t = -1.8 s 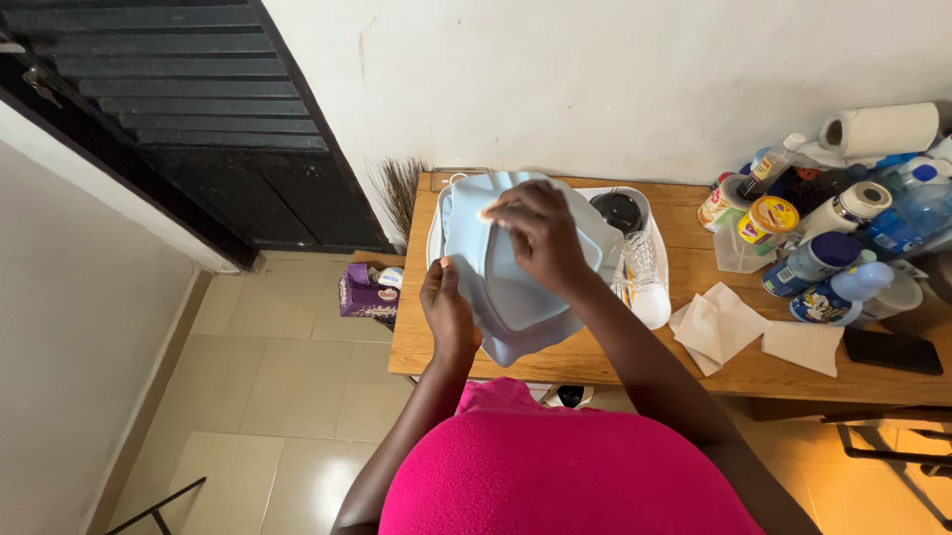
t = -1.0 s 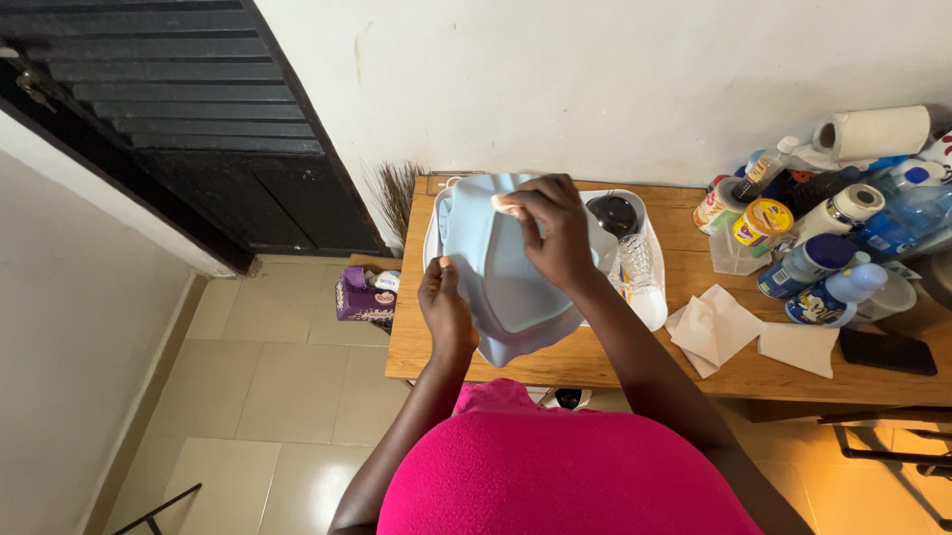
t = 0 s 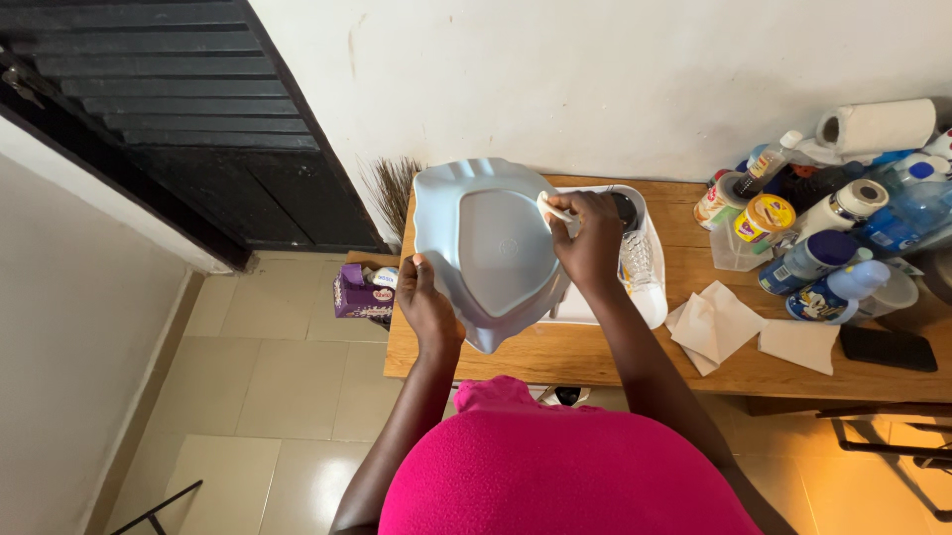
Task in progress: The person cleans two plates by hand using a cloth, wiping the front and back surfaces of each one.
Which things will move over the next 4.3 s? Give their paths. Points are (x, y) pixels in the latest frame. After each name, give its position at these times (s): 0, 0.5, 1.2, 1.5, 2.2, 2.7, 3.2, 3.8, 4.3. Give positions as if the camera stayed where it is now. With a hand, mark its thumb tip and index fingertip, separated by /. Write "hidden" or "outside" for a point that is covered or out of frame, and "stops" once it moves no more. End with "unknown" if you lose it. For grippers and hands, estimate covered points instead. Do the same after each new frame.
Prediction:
large light blue plate: (495, 250) (512, 265) (501, 256) (489, 251) (468, 239) (468, 234) (485, 242) (489, 246) (495, 259)
folded white wiping tissue: (550, 207) (487, 204) (527, 195) (543, 207) (534, 242) (481, 277) (494, 264) (486, 283) (528, 221)
left hand: (417, 255)/(435, 267) (438, 263)/(454, 266) (421, 259)/(438, 268) (412, 262)/(427, 274) (399, 267)/(409, 259) (399, 270)/(405, 258) (414, 270)/(426, 260) (416, 272)/(427, 263) (423, 277)/(433, 268)
right hand: (551, 217)/(553, 201) (493, 210)/(485, 201) (533, 205)/(531, 192) (545, 216)/(547, 203) (531, 251)/(540, 245) (493, 296)/(487, 276) (507, 275)/(501, 269) (508, 299)/(492, 294) (535, 234)/(534, 225)

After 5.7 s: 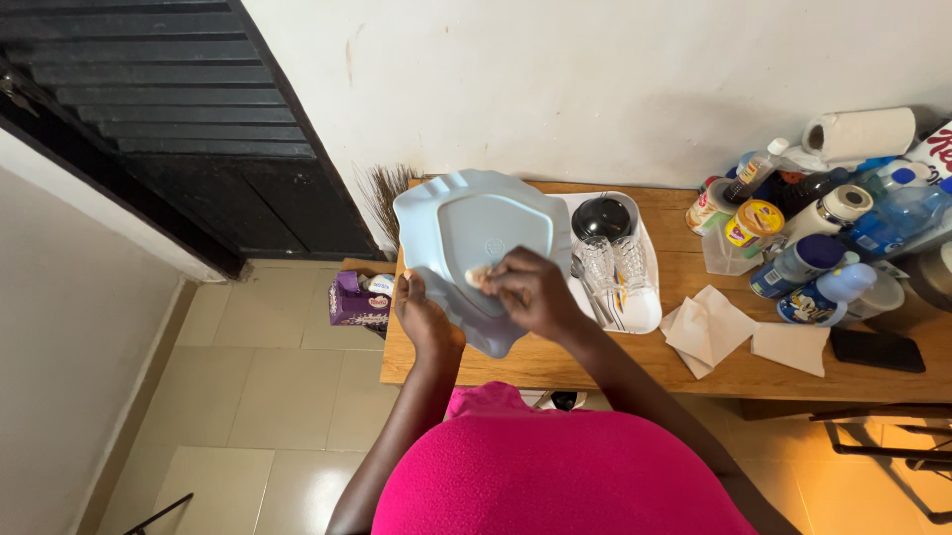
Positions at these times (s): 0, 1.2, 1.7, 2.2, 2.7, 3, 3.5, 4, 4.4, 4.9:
large light blue plate: (486, 251) (488, 247) (495, 260) (494, 251) (498, 271) (497, 269) (480, 254) (480, 266) (481, 274) (479, 251)
folded white wiping tissue: (478, 276) (480, 278) (501, 210) (474, 273) (470, 228) (469, 215) (479, 304) (459, 260) (453, 230) (464, 291)
right hand: (499, 293)/(486, 287) (506, 296)/(491, 289) (512, 224)/(508, 218) (493, 288)/(482, 286) (487, 242)/(481, 235) (482, 229)/(478, 221) (498, 322)/(487, 319) (482, 276)/(468, 266) (467, 243)/(457, 234) (478, 308)/(469, 301)

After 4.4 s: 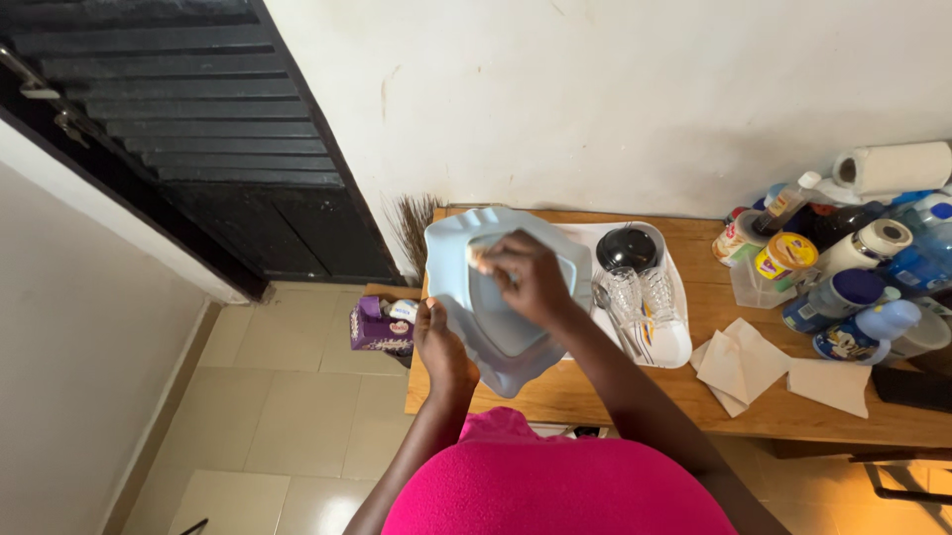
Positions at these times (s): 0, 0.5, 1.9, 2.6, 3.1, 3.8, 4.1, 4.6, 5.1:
large light blue plate: (503, 300) (501, 277) (491, 286) (498, 304) (500, 284) stops
folded white wiping tissue: (478, 257) (488, 318) (492, 326) (489, 283) (506, 327) (506, 258) (501, 327) (521, 265) (518, 294)
right hand: (491, 270)/(482, 262) (502, 335)/(493, 329) (510, 338)/(495, 331) (504, 285)/(496, 285) (523, 338)/(513, 335) (515, 262)/(512, 260) (516, 338)/(507, 337) (530, 269)/(528, 267) (532, 301)/(526, 299)

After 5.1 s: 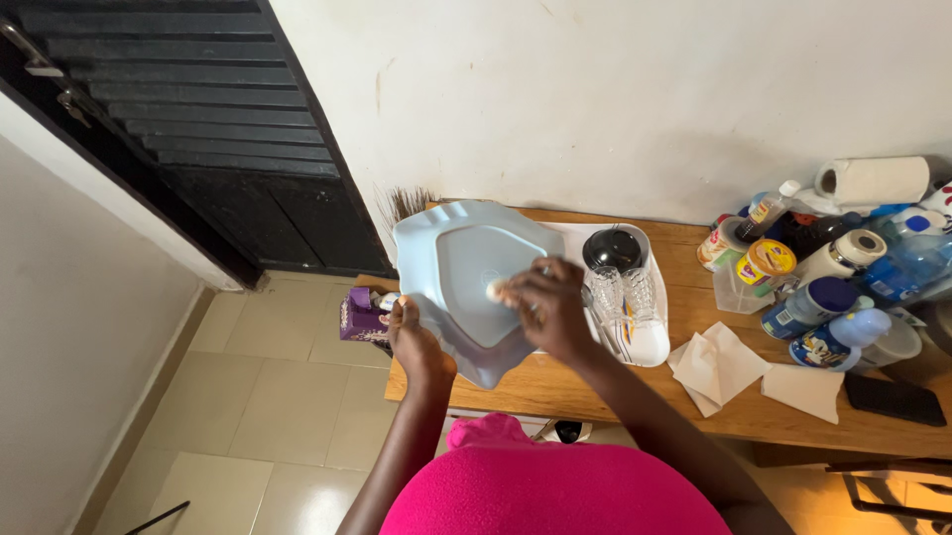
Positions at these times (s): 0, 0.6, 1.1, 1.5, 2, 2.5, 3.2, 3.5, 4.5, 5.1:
large light blue plate: (480, 287) (480, 283) (481, 286) (490, 284) (513, 303) (505, 302) (492, 294) (482, 287) stops
folded white wiping tissue: (497, 290) (525, 278) (523, 272) (485, 336) (480, 271) (469, 247) (520, 231) (541, 246) (540, 287) (479, 335)
left hand: (405, 299)/(416, 292) (405, 296)/(415, 290) (406, 297)/(416, 289) (411, 294)/(424, 289) (444, 298)/(454, 293) (438, 300)/(447, 292) (418, 295)/(432, 292) (408, 292)/(420, 292) (418, 295)/(432, 297) (414, 307)/(425, 294)
right hand: (510, 298)/(504, 295) (537, 284)/(534, 282) (532, 280)/(532, 276) (501, 350)/(493, 345) (488, 276)/(486, 272) (481, 261)/(468, 249) (527, 246)/(520, 230) (544, 265)/(542, 247) (542, 301)/(548, 288) (485, 355)/(488, 345)

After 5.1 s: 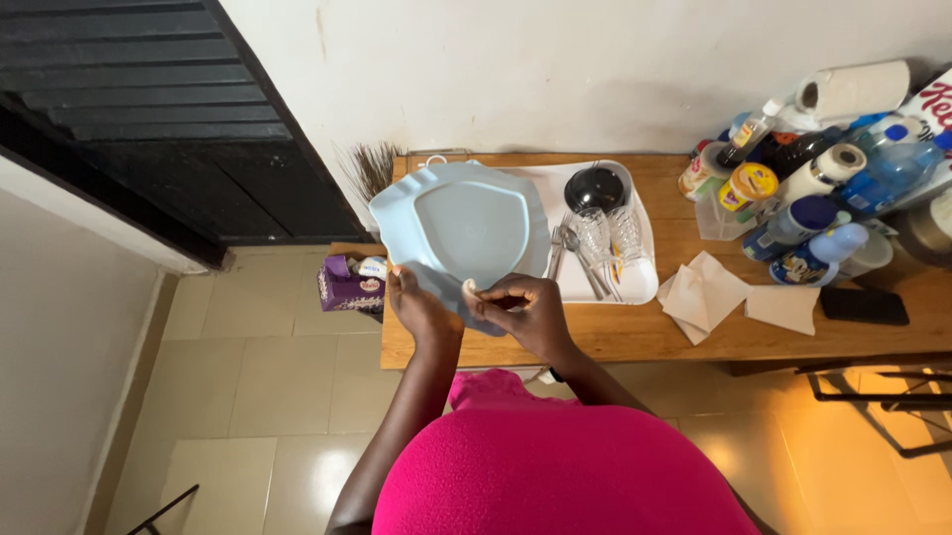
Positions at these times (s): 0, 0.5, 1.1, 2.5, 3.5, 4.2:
large light blue plate: (464, 238) (445, 240) (480, 290) (504, 301) (488, 300) (484, 286)
folded white wiping tissue: (470, 288) (540, 265) hidden hidden hidden (539, 332)
left hand: (398, 269)/(408, 255) (439, 270)/(414, 255) (442, 336)/(448, 336) (495, 337)/(497, 331) (451, 323)/(459, 319) (411, 282)/(424, 258)
right hand: (479, 308)/(480, 297) (556, 272)/(534, 259) (582, 285)/(565, 265) (557, 302)/(556, 303) (529, 312)/(529, 314) (530, 315)/(527, 322)

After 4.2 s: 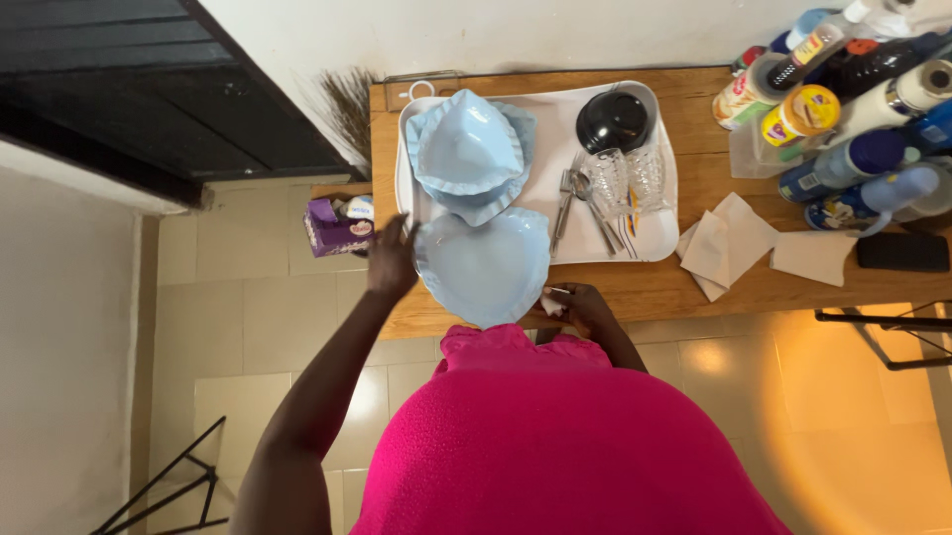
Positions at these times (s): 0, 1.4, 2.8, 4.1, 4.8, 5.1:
folded white wiping tissue: (552, 303) (668, 236) (684, 202) (660, 209) (648, 211) (648, 206)
small light blue bowl: (467, 143) (592, 78) (609, 85) (577, 108) stops
large light blue plate: (476, 204) (476, 204) (476, 204) (476, 204) (540, 91) (506, 107)
left hand: (405, 248)/(418, 221) (561, 87)/(558, 85) (576, 102)/(575, 99) (500, 130)/(481, 128) (468, 134)/(436, 147) (435, 141)/(414, 148)
right hand: (542, 285)/(539, 290) (671, 220)/(658, 218) (687, 184)/(673, 185) (663, 193)/(649, 192) (645, 205)/(640, 195) (639, 218)/(637, 194)

